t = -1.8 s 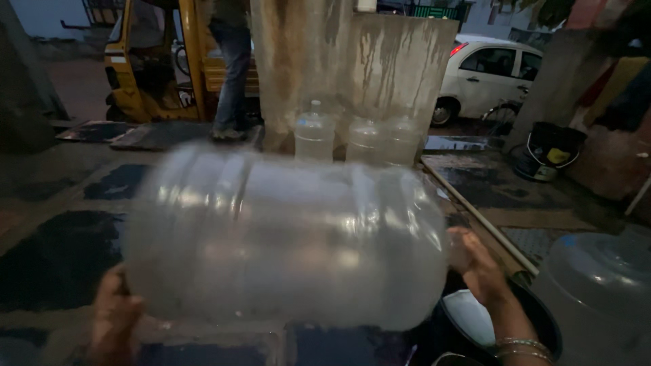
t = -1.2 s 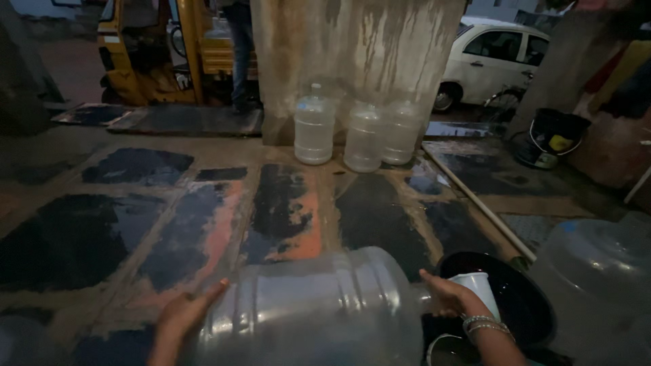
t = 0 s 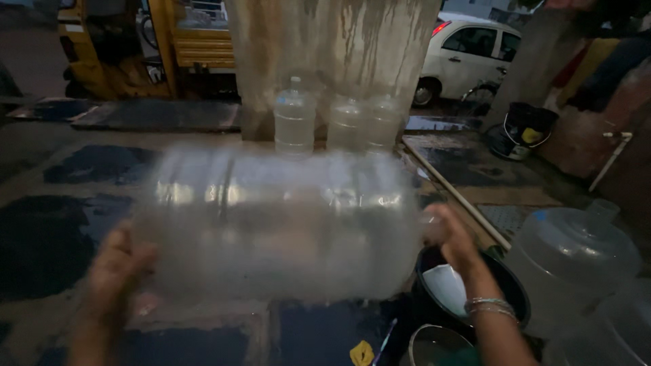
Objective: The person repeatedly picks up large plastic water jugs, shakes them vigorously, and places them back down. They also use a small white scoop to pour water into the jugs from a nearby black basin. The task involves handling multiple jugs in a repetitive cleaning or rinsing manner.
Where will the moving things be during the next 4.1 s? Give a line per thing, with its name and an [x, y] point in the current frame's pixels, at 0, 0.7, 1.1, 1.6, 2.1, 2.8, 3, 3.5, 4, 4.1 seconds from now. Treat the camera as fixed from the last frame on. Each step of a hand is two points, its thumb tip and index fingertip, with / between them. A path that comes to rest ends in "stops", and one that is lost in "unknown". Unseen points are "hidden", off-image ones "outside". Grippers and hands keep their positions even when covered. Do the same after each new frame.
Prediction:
large clear plastic water jug: [280, 226] [281, 304] [280, 194] [283, 300] [297, 209] [271, 210] [280, 206] [284, 310] [282, 213] [279, 215]
left hand: [155, 247]/[152, 226] [201, 260]/[162, 280] [123, 265]/[134, 215] [199, 258]/[166, 273] [162, 281]/[147, 229] [99, 262]/[98, 232] [146, 295]/[104, 241] [199, 266]/[154, 282] [172, 292]/[115, 232] [177, 289]/[127, 233]
right hand: [446, 209]/[428, 213] [403, 250]/[411, 275] [465, 213]/[455, 205] [411, 246]/[411, 273] [464, 208]/[441, 209] [458, 207]/[435, 212] [472, 203]/[443, 204] [405, 250]/[402, 279] [460, 213]/[438, 207] [452, 216]/[428, 214]

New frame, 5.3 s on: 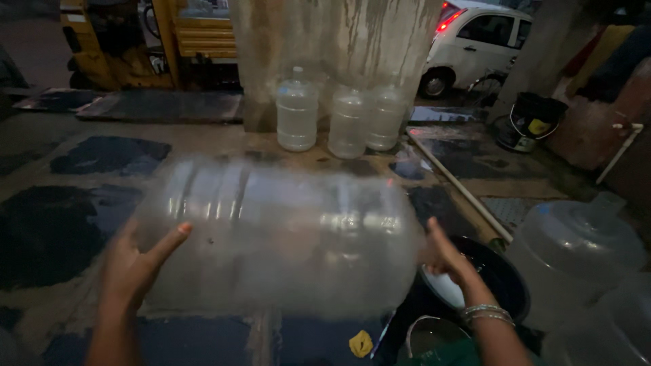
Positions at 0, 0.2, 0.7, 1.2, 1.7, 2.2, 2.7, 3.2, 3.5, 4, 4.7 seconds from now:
large clear plastic water jug: [280, 239] [278, 289] [293, 197] [289, 291] [253, 206] [277, 285] [233, 204] [295, 276] [302, 235] [303, 232] [297, 207]
left hand: [184, 242]/[150, 225] [197, 249]/[177, 262] [158, 285]/[126, 198] [192, 248]/[180, 255] [137, 293]/[129, 228] [187, 253]/[157, 268] [115, 301]/[86, 224] [194, 252]/[185, 259] [189, 261]/[152, 247] [191, 249]/[138, 229] [165, 310]/[103, 247]
right hand: [432, 222]/[415, 249] [408, 245]/[414, 283] [493, 212]/[457, 203] [407, 245]/[415, 265] [446, 210]/[430, 208] [405, 234]/[403, 252] [446, 203]/[429, 199] [424, 221]/[414, 235] [448, 198]/[438, 207] [463, 205]/[450, 210] [493, 197]/[454, 196]

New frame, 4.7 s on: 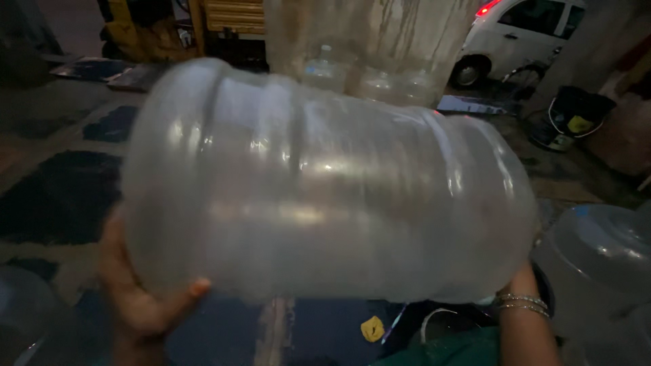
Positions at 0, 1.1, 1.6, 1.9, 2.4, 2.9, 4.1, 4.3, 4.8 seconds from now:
large clear plastic water jug: [325, 188] [312, 202] [287, 173] [362, 112] [367, 103] [366, 117] [451, 177] [442, 175] [448, 160]
left hand: [197, 277]/[140, 211] [214, 235]/[174, 207] [193, 195]/[151, 148] [372, 165]/[319, 33] [323, 129]/[268, 57] [373, 242]/[348, 209] [480, 271]/[449, 240] [475, 270]/[445, 240] [463, 267]/[434, 238]
right hand: [530, 192]/[486, 190] [479, 201]/[449, 208] [462, 201]/[437, 201] [414, 200]/[395, 194] [360, 205]/[353, 198] [369, 239]/[360, 229] [462, 301]/[459, 300] [446, 323]/[454, 328] [437, 333]/[452, 345]

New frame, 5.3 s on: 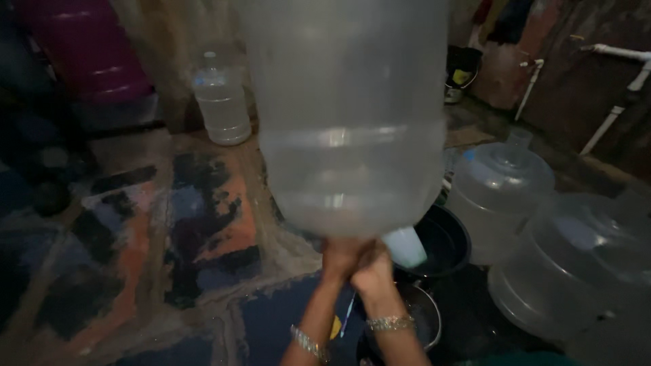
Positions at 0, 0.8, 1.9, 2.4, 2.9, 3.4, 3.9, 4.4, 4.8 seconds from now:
large clear plastic water jug: [349, 112] [397, 152] [438, 138] [410, 130] [351, 83] [376, 149] [324, 136] [175, 202] [248, 271]
handful of small dark pebbles: hidden hidden hidden hidden hidden hidden hidden [379, 257] [408, 271]
left hand: [377, 236]/[348, 213] [368, 233]/[342, 214] [415, 245]/[394, 226] [396, 246]/[379, 229] [359, 215]/[340, 204] [372, 234]/[357, 222] [385, 232]/[373, 224] [368, 225]/[362, 220] [210, 225]/[239, 198]
right hand: [378, 236]/[363, 228] [362, 214]/[350, 206] [414, 289]/[407, 284] [405, 272]/[402, 265] [356, 210]/[344, 200] [361, 217]/[350, 208] [369, 230]/[359, 220] [392, 243]/[381, 234] [419, 260]/[409, 249]

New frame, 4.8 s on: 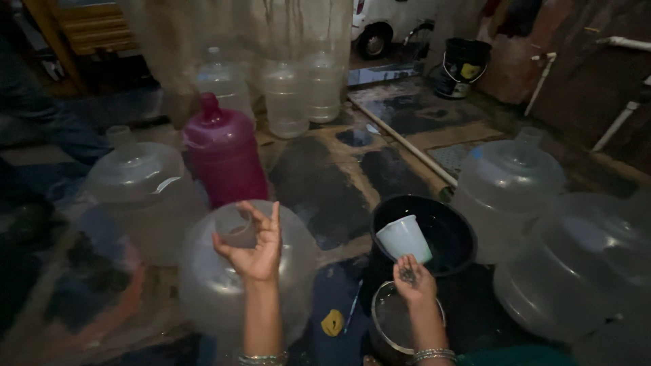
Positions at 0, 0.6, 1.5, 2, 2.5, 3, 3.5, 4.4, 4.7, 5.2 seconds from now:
large clear plastic water jug: [247, 277] [259, 291] [260, 266] [259, 260] [257, 292] [263, 300] [262, 297] [266, 297] [266, 298] [273, 296]
small white plastic scoop: [404, 240] [404, 240] [399, 244] [396, 238] [394, 208] [309, 218] [281, 225] [272, 217] [274, 205] [308, 201]
left hand: [209, 229]/[238, 202] [233, 234]/[280, 224] [274, 246]/[240, 237] [271, 244]/[243, 232] [272, 251]/[245, 243] [280, 242]/[249, 232] [279, 246]/[251, 235] [290, 258]/[244, 238] [287, 264]/[247, 238] [283, 268]/[251, 239]
right hand: [419, 264]/[410, 252] [469, 255]/[451, 250] [390, 237]/[394, 224] [385, 234]/[393, 231] [387, 200]/[398, 191] [323, 221]/[332, 209] [284, 239]/[293, 218] [288, 237]/[289, 222] [283, 232]/[278, 215] [315, 217]/[321, 198]

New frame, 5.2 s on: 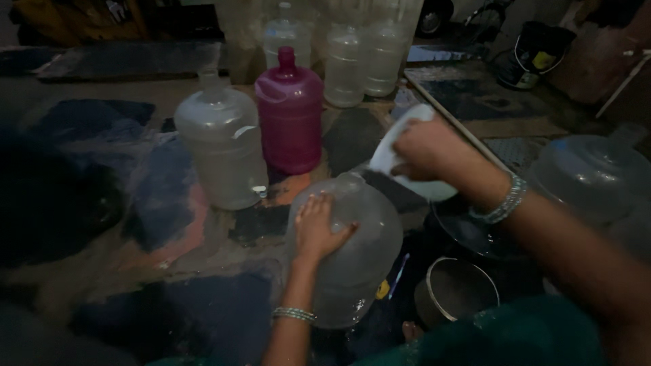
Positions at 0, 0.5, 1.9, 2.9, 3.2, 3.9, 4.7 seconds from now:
large clear plastic water jug: [344, 247] [329, 242] [314, 177] [278, 244] [255, 128] [289, 208] [281, 248]
small white plastic scoop: [415, 155] [463, 208] [477, 209] stops
left hand: [358, 222]/[326, 191] [296, 215]/[291, 206] [235, 271]/[258, 252] [206, 198]/[167, 216] [101, 151]/[119, 153] [175, 176]/[171, 185] [192, 213]/[167, 238]
right hand: [403, 176]/[410, 159] [429, 203]/[454, 195] [309, 39]/[326, 8] [398, 214]/[393, 237] [429, 148]/[408, 150] [419, 189]/[406, 194] [403, 196]/[395, 209]

